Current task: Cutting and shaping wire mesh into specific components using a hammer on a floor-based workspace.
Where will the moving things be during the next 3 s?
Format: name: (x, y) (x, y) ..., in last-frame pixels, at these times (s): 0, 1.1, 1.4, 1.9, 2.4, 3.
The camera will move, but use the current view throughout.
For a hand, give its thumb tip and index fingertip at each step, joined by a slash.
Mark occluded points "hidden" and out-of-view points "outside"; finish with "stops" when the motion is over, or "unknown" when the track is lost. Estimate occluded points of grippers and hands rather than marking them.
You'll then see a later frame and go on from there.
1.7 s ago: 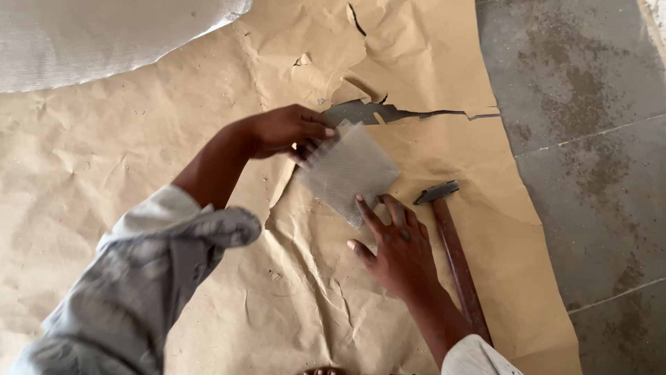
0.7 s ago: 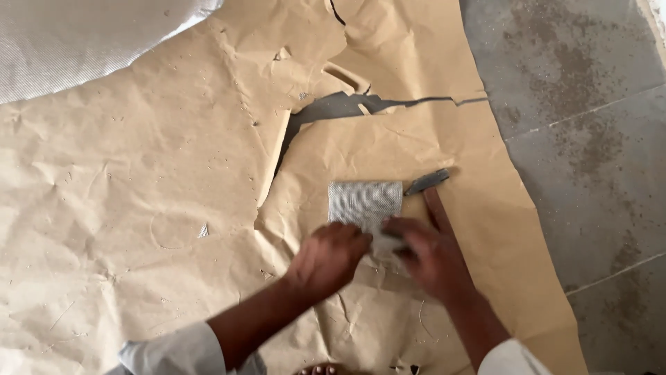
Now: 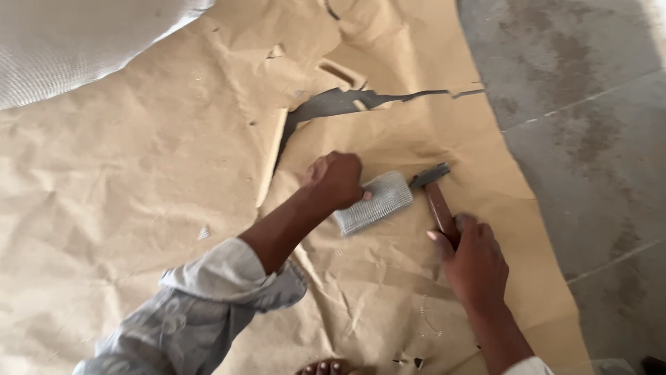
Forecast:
hammer with wooden handle: (454, 240) (426, 293) (445, 276) (429, 239) (477, 243) (477, 243)
small folded wire mesh piece: (375, 203) (382, 206) (376, 215) (379, 218) (375, 218) (359, 231)
left hand: (370, 198)/(352, 181) (373, 209)/(353, 204) (374, 208)/(353, 203) (373, 213)/(351, 206) (372, 216)/(355, 206) (364, 215)/(354, 206)
right hand: (429, 235)/(464, 216) (415, 308)/(411, 273) (434, 277)/(442, 239) (415, 230)/(420, 190) (387, 216)/(403, 177) (378, 235)/(377, 213)

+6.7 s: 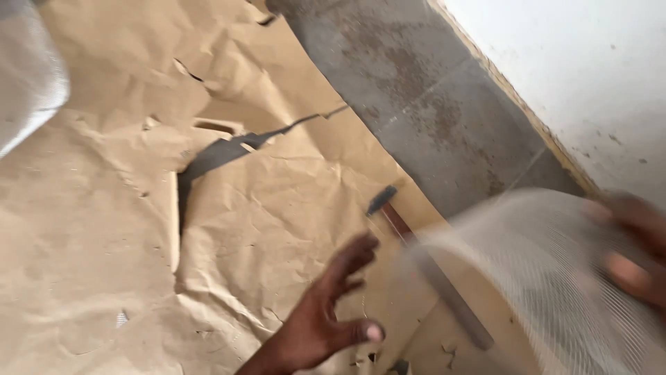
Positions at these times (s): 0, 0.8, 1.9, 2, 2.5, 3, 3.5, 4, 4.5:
hammer with wooden handle: (429, 266) (429, 266) (429, 266) (429, 266) (429, 266) (427, 252) (382, 252) (339, 222) (315, 208)
wire mesh strip: hidden (264, 237) (264, 218) (263, 216) (266, 216) (254, 257) (251, 249) (248, 248) (243, 248)
left hand: (385, 322)/(384, 262) (233, 230)/(225, 206) (285, 200)/(275, 168) (291, 196)/(275, 163) (297, 187)/(277, 153) (321, 259)/(315, 221) (314, 247)/(303, 209) (308, 243)/(287, 209) (299, 239)/(284, 205)

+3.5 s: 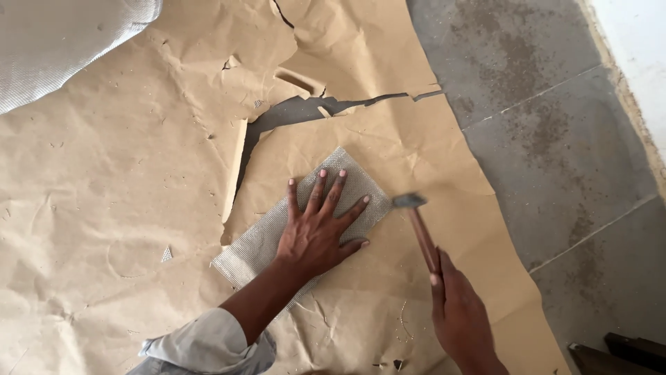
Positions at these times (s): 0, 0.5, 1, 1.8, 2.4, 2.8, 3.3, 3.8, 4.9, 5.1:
hammer with wooden handle: (435, 269) (402, 223) (385, 201) (464, 255) (467, 274) (467, 274) (467, 274) (477, 275) (355, 244) (370, 247)
wire mesh strip: (302, 224) (298, 221) (293, 220) (318, 216) (359, 210) (318, 219) (318, 216) (316, 226) stops
left hand: (369, 243)/(369, 198) (364, 237)/(352, 192) (357, 229)/(349, 187) (360, 235)/(358, 197) (313, 258)/(303, 231) (273, 229)/(274, 209) (297, 236)/(315, 213) (331, 264)/(327, 218) stops
right hand: (443, 275)/(451, 252) (401, 234)/(412, 206) (381, 216)/(389, 183) (443, 261)/(460, 243) (412, 228)/(428, 231) (333, 265)/(318, 246) (334, 282)/(327, 249) (466, 302)/(486, 293) (362, 256)/(379, 221) (367, 266)/(384, 232)

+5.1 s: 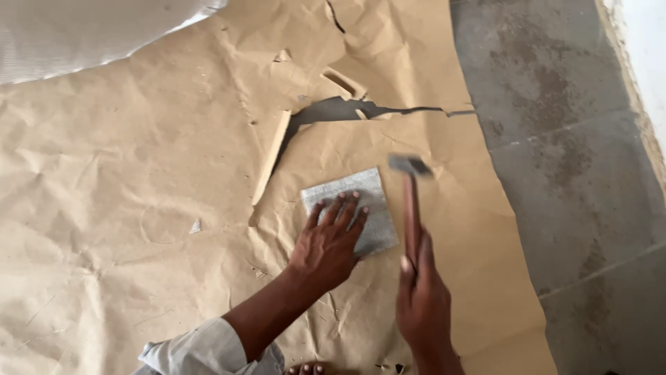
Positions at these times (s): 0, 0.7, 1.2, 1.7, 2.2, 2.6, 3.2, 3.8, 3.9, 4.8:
hammer with wooden handle: (413, 242) (423, 267) (481, 285) (481, 285) (481, 285) (488, 288) (435, 316) (404, 262) (410, 254) (409, 294)
wire mesh strip: (352, 214) (355, 214) (373, 229) (356, 226) (364, 221) (361, 228) (363, 229) (361, 228) (365, 227) (358, 227)
left hand: (362, 255)/(363, 207) (364, 254)/(365, 205) (368, 261)/(368, 225) (375, 214)/(366, 196) (356, 215)/(361, 206) (368, 254)/(357, 206) (366, 252)/(356, 208) (363, 251)/(355, 208) stops
right hand: (401, 261)/(421, 231) (413, 285)/(432, 257) (388, 245)/(421, 221) (364, 261)/(372, 220) (332, 265)/(368, 223) (463, 301)/(500, 292) (428, 344)/(446, 312) (397, 285)/(417, 246) (395, 276)/(419, 238) (408, 315)/(429, 284)

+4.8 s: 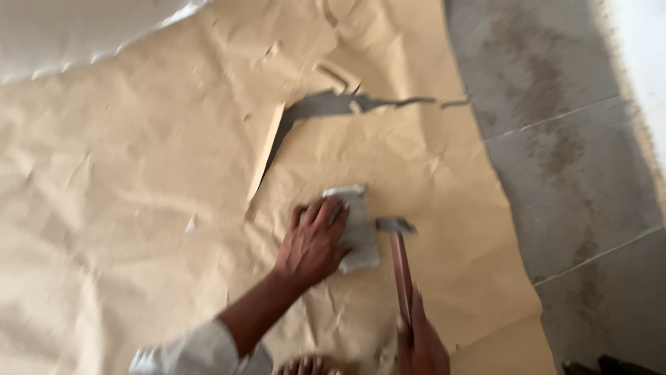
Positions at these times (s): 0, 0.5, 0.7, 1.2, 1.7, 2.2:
hammer with wooden handle: (405, 294) (464, 290) (467, 276) (467, 276) (470, 267) (445, 280)
wire mesh strip: (353, 227) (362, 227) (363, 221) (361, 226) (357, 219) (353, 214)
left hand: (355, 249)/(346, 206) (354, 216)/(349, 174) (353, 198)/(352, 172) (362, 246)/(366, 243) (358, 260)/(363, 238) (353, 270)/(358, 232)
right hand: (404, 315)/(425, 283) (442, 314)/(466, 289) (383, 269)/(396, 242) (372, 263)/(375, 244) (455, 283)/(476, 269) (429, 284)/(442, 254)

